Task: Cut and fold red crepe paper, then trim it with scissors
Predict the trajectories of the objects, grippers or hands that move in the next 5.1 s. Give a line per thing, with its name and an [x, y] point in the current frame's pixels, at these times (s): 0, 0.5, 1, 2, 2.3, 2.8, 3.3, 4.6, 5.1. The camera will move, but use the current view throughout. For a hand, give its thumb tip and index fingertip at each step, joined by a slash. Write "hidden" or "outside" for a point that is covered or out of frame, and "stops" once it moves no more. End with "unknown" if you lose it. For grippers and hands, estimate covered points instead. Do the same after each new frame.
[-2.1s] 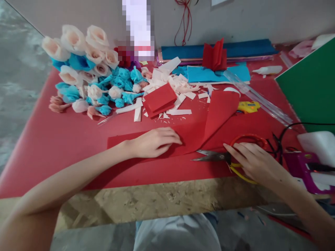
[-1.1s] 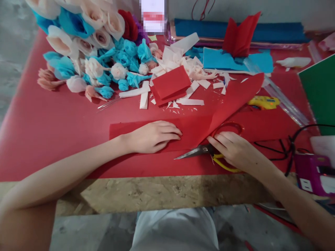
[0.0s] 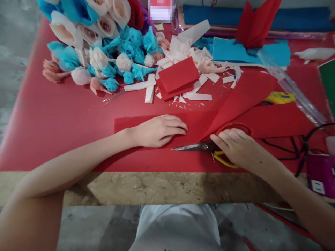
scissors with yellow and red handles: [210, 146] [211, 148] [203, 148] [216, 152] [208, 150] [209, 153] [201, 152] [192, 155] [188, 156]
red crepe paper strip: [199, 128] [199, 127] [197, 125] [206, 129] [204, 128] [203, 128] [203, 127] [203, 122] [203, 121]
red crepe paper sheet: [272, 121] [269, 121] [265, 120] [272, 119] [270, 119] [266, 119] [266, 120] [263, 120] [260, 121]
right hand: [222, 144]/[212, 136] [223, 144]/[212, 137] [213, 142]/[203, 136] [229, 146]/[215, 138] [221, 144]/[208, 138] [221, 146]/[208, 142] [210, 143]/[202, 141] [205, 148]/[195, 142] [198, 147]/[192, 145]

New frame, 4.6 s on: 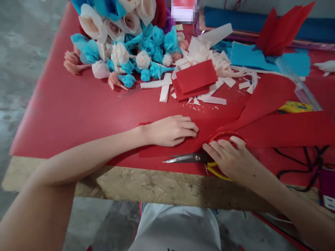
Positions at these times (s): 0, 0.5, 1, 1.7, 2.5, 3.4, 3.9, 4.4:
scissors with yellow and red handles: [203, 158] [198, 159] [192, 157] [186, 158] [178, 159] [185, 172] [292, 143] [282, 144]
red crepe paper strip: [217, 125] [218, 125] [219, 123] [219, 123] [217, 125] [217, 131] [205, 127] [199, 128]
red crepe paper sheet: [285, 130] [282, 130] [279, 130] [277, 130] [272, 130] [280, 129] [246, 138] [225, 138]
left hand: [186, 136]/[196, 139] [186, 136]/[196, 138] [186, 135]/[196, 138] [188, 135]/[196, 138] [184, 133]/[196, 138] [185, 131]/[199, 133] [193, 136]/[186, 134] [189, 136]/[178, 134]
right hand: [217, 152]/[206, 146] [211, 151]/[203, 148] [205, 151]/[196, 144] [199, 151]/[192, 146] [193, 154]/[186, 148] [201, 164]/[190, 159] [263, 145]/[274, 139] [264, 150]/[270, 146]

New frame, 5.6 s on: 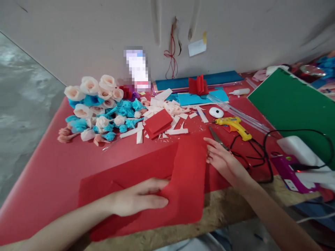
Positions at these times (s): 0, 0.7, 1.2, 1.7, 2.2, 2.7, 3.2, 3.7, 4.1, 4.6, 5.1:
red crepe paper strip: [181, 192] [195, 177] [168, 169] [154, 177] [160, 174] [153, 177] stops
left hand: [169, 201]/[178, 204] [150, 212]/[151, 209] [84, 168]/[89, 175] [121, 161]/[121, 158] [180, 186]/[191, 180] [178, 178]/[184, 169] [175, 175]/[183, 167] [174, 173]/[181, 165] [174, 174]/[180, 166] [174, 175]/[180, 169] [174, 176]/[180, 169]
right hand: [210, 149]/[203, 140] [249, 152]/[256, 141] [252, 161]/[257, 145] [221, 158]/[217, 150] [227, 157]/[221, 149] [205, 166]/[197, 154] [193, 182]/[182, 171] [194, 183]/[182, 171] [193, 184]/[182, 173] [193, 187]/[180, 175] [193, 182]/[185, 164]

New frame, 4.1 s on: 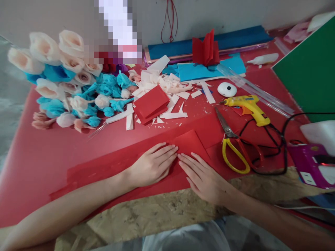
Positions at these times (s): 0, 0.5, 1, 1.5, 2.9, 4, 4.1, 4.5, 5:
left hand: [169, 164]/[177, 156] [170, 166]/[177, 160] [169, 166]/[177, 159] [169, 165]/[176, 159] [167, 170]/[174, 166] [166, 170]/[176, 164] [166, 171]/[176, 165] [167, 170]/[178, 163] [167, 168]/[178, 163]
right hand: [192, 175]/[179, 163] [191, 178]/[176, 165] [191, 173]/[183, 154] [194, 170]/[188, 151] [191, 172]/[187, 153] [191, 171]/[186, 153] [192, 169]/[188, 151] [192, 165]/[191, 146] [188, 157]/[190, 147]

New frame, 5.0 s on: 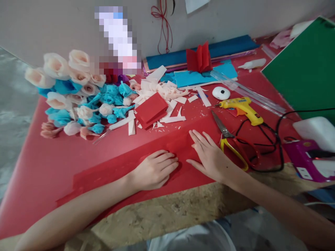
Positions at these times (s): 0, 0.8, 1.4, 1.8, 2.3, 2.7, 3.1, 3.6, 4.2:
red crepe paper strip: [145, 174] [147, 173] [153, 179] [153, 179] [154, 176] [154, 170] [153, 170] [156, 160] [161, 159]
left hand: [169, 170]/[179, 164] [176, 172]/[183, 163] [182, 151]/[191, 144] [182, 151]/[191, 144] [189, 149]/[202, 136] [189, 148]/[198, 139] [195, 144]/[197, 144] [190, 122]/[186, 117] [170, 113]/[170, 121]
right hand: [188, 158]/[190, 149] [199, 160]/[191, 142] [207, 161]/[197, 145] [221, 171]/[207, 164] [210, 152]/[210, 152] [198, 150]/[203, 152] [201, 146]/[202, 147] [203, 134]/[198, 138] [199, 137]/[197, 144]

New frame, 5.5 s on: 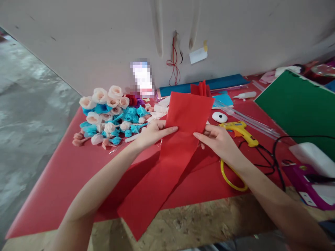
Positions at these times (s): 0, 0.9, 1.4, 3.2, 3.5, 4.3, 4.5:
red crepe paper strip: [172, 159] [182, 159] [179, 157] [175, 172] [178, 168] stops
left hand: [179, 128]/[178, 134] [175, 133]/[183, 132] [165, 136]/[178, 136] [145, 156]/[153, 147] [166, 182]/[178, 181] [165, 181]/[177, 177] [165, 183]/[176, 180]
right hand: [194, 132]/[194, 136] [206, 132]/[199, 134] [210, 135]/[198, 141] [205, 171]/[197, 168] [203, 173]/[194, 167] [211, 182]/[197, 167] [206, 181]/[194, 169]

